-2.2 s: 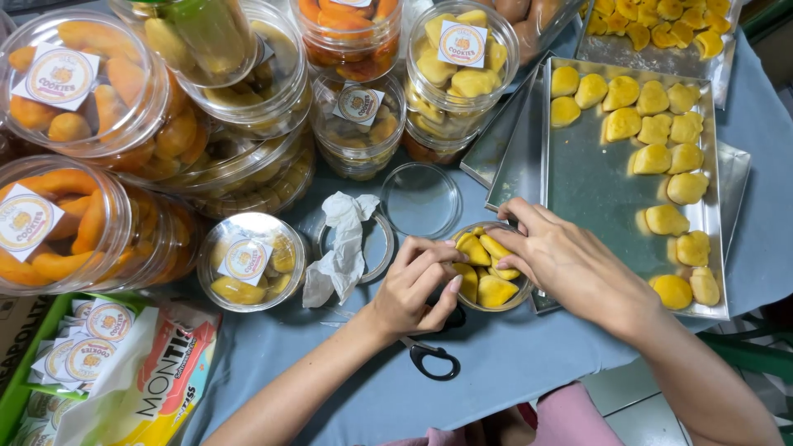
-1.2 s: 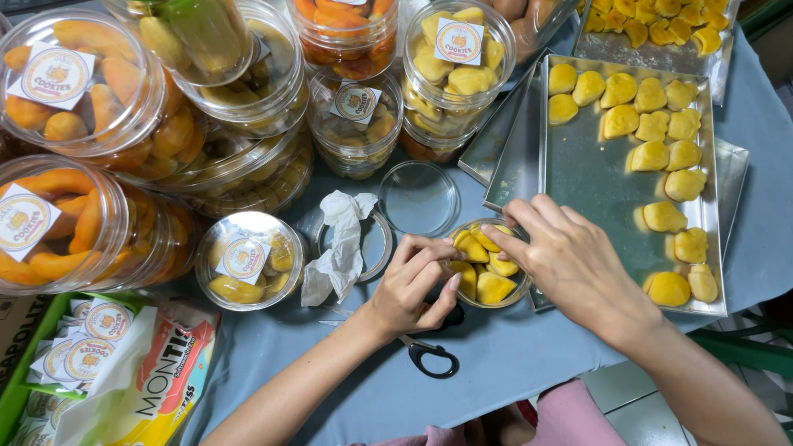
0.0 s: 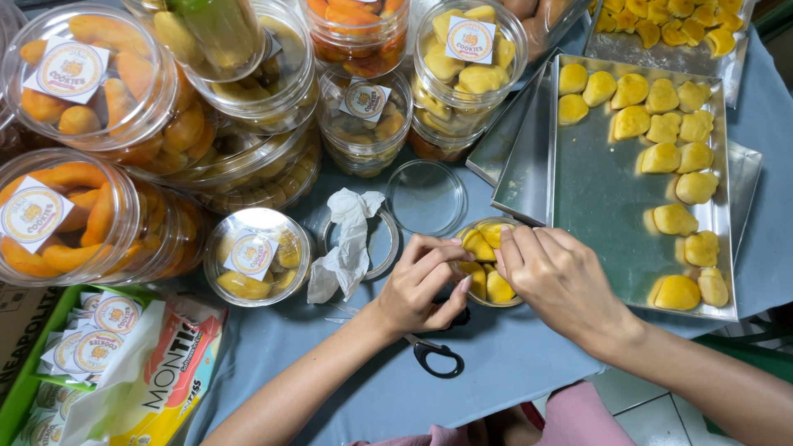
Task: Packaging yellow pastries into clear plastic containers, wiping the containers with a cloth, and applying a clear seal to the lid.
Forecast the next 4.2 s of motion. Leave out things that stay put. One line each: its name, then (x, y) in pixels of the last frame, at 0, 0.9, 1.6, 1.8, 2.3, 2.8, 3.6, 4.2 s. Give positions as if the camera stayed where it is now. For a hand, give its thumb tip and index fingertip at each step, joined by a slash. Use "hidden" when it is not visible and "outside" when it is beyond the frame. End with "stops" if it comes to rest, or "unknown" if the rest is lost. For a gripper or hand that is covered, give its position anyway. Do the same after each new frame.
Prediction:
yellow pastry: (494, 235) (484, 233) (490, 248) (490, 247) (485, 248) (482, 245) (499, 256) (513, 258)
left hand: (469, 280)/(459, 283) (469, 279)/(461, 283) (470, 279)/(462, 282) (470, 279)/(462, 282) (471, 279)/(460, 282) (469, 278)/(461, 282) (471, 282)/(466, 283) (499, 318)/(459, 291)
right hand: (506, 247)/(510, 239) (506, 230)/(516, 237) (502, 244)/(502, 240) (507, 244)/(501, 240) (498, 259)/(503, 249) (493, 257)/(498, 243) (494, 240)/(506, 233) (645, 132)/(643, 96)

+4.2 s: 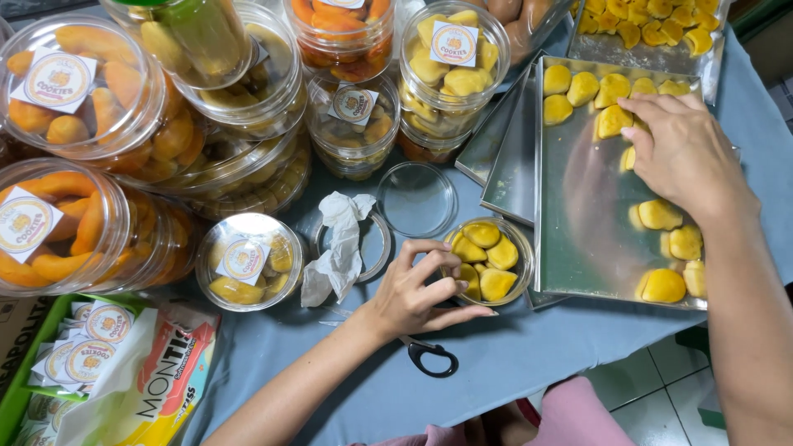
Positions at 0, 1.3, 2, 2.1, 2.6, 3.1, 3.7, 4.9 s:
small open clear plastic container: (488, 261) (474, 264) (477, 264) (479, 263) (476, 263) (477, 260) (471, 261) (478, 258)
yellow pastry: (613, 121) (467, 255) (466, 241) (471, 238) (471, 238) (471, 238) hidden hidden
yellow pastry: (632, 157) (632, 157) (632, 157) (632, 157) (627, 162) (528, 223) (466, 242) (493, 243)
yellow pastry: (670, 154) (670, 154) (670, 154) (670, 154) (670, 154) (670, 154) (670, 154) (620, 156)
left hand: (490, 318)/(450, 292) (458, 240)/(462, 217) (469, 273)/(465, 222) (468, 284)/(464, 222) (460, 269)/(439, 220) (448, 244)/(459, 215) (459, 275)/(462, 213) (448, 252)/(458, 215)
right hand: (628, 131)/(625, 96) (467, 264)/(465, 247) (486, 250)/(483, 248) (527, 215)/(527, 211) (627, 175)/(623, 146) (531, 250)/(519, 206) (463, 249)/(466, 241) (621, 168)/(643, 143)

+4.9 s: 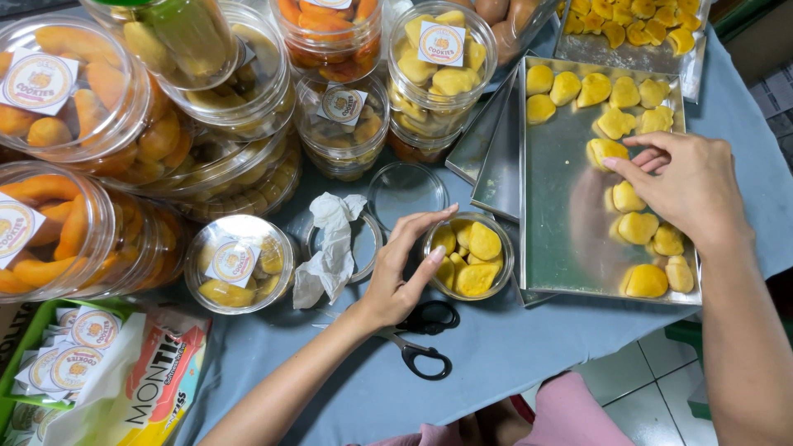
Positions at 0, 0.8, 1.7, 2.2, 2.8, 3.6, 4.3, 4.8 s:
yellow pastry: (607, 154) (496, 235) (469, 241) (464, 244) (458, 245) (488, 252) hidden hidden
yellow pastry: (628, 196) (628, 196) (628, 196) (628, 196) (628, 196) (604, 202) (451, 246) (449, 245)
right hand: (608, 166)/(629, 141) (504, 264)/(495, 222) (500, 258)/(493, 256) (464, 247)/(470, 250) (456, 263)/(455, 259) (590, 208)/(597, 186) (457, 273)/(469, 240) (471, 268)/(462, 240)

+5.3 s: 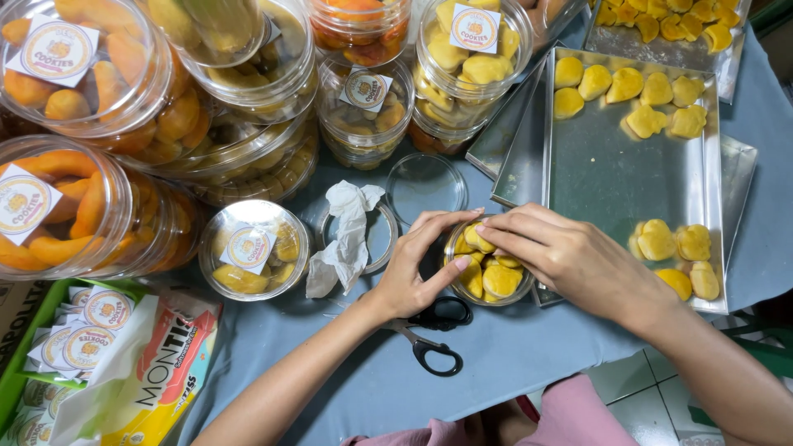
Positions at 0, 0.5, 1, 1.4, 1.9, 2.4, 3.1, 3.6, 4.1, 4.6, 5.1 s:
small open clear plastic container: (489, 261) (490, 245) stops
yellow pastry: (481, 237) (508, 226) (508, 226) (508, 226) (508, 226) (508, 226) (508, 226) (508, 226) hidden hidden hidden
yellow pastry: (654, 239) (654, 239) (634, 228) (486, 223) (471, 225) (527, 244) stops
yellow pastry: (693, 242) (693, 242) (693, 242) (693, 242) (693, 242) (693, 242) (660, 221) (632, 210) (481, 255) (476, 255) (480, 262)
left hand: (468, 257)/(477, 217) (459, 241)/(458, 210) (480, 271)/(463, 212) (456, 241)/(467, 198) (454, 247)/(466, 200) (455, 243)/(456, 195) (460, 245)/(462, 208) (466, 254)/(468, 199) (440, 237)/(466, 201) (442, 239)/(465, 201) (452, 244)/(467, 202)
right hand: (515, 255)/(481, 228) (614, 214)/(641, 203) (612, 247)/(631, 208) (511, 261)/(487, 228) (511, 253)/(467, 232) (543, 225)/(527, 211) (656, 239)/(660, 190) (616, 227)/(627, 189) (493, 278)/(463, 247) (484, 268)/(465, 249) (486, 277)/(459, 260)

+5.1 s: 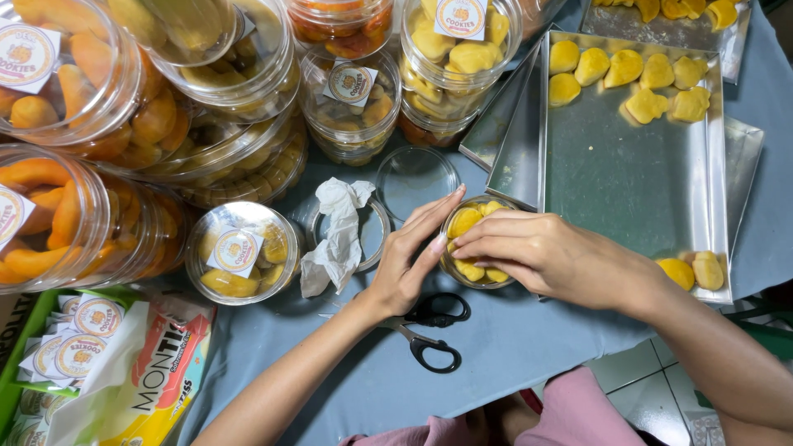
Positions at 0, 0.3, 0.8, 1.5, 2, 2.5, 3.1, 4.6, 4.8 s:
metal baking tray of large yellow pastries: (636, 165) (636, 165) (636, 165) (636, 165) (636, 165) (636, 165) (636, 165) (664, 155) (665, 161)
round golden-yellow pastry: (673, 274) (673, 274) (673, 274) (582, 214) (534, 208) (485, 224) (480, 222) (391, 308) (391, 308)
left hand: (444, 239)/(460, 195) (474, 274)/(465, 195) (443, 230)/(459, 196) (458, 258)/(460, 232) (463, 258)/(455, 239) (462, 256)/(453, 240) (463, 259)/(456, 241) (508, 321)/(474, 217) (508, 298)/(464, 212)
right hand: (480, 272)/(452, 256) (560, 216)/(542, 190) (677, 299)/(666, 238) (576, 232)/(564, 199) (509, 221)/(517, 196) (483, 250)/(486, 220) (493, 237)/(488, 234) (554, 232)/(541, 205) (534, 235)/(536, 207)

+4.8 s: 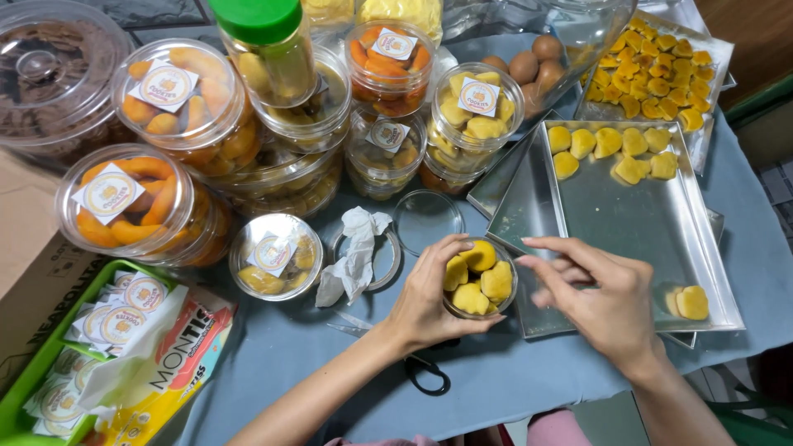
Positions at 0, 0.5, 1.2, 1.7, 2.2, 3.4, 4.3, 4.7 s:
small open clear plastic container: (477, 278) (363, 287) (411, 330) (420, 314) (410, 315) stops
clear round plastic lid: (429, 223) (429, 223) (429, 223) (429, 223) hidden (420, 214) (366, 241) (354, 243)
crumpled white tissue: (352, 255) (352, 255) (352, 255) (352, 255) (337, 257) (447, 215) (327, 261) (343, 271)
black-handled scissors: (413, 361) (416, 363) (459, 301) (447, 360) stops
left hand: (498, 324)/(468, 245) (408, 327)/(341, 251) (440, 370)/(399, 305) (453, 348)/(394, 272) (386, 328)/(388, 280) (426, 252)/(402, 233) (326, 199)/(375, 160) (303, 246)/(336, 182)
right hand: (523, 268)/(526, 246) (427, 376)/(417, 340) (476, 327)/(483, 305) (389, 268)/(374, 253) (380, 241)/(365, 221) (485, 210)/(481, 200) (369, 360)/(353, 264) (352, 281)/(367, 284)

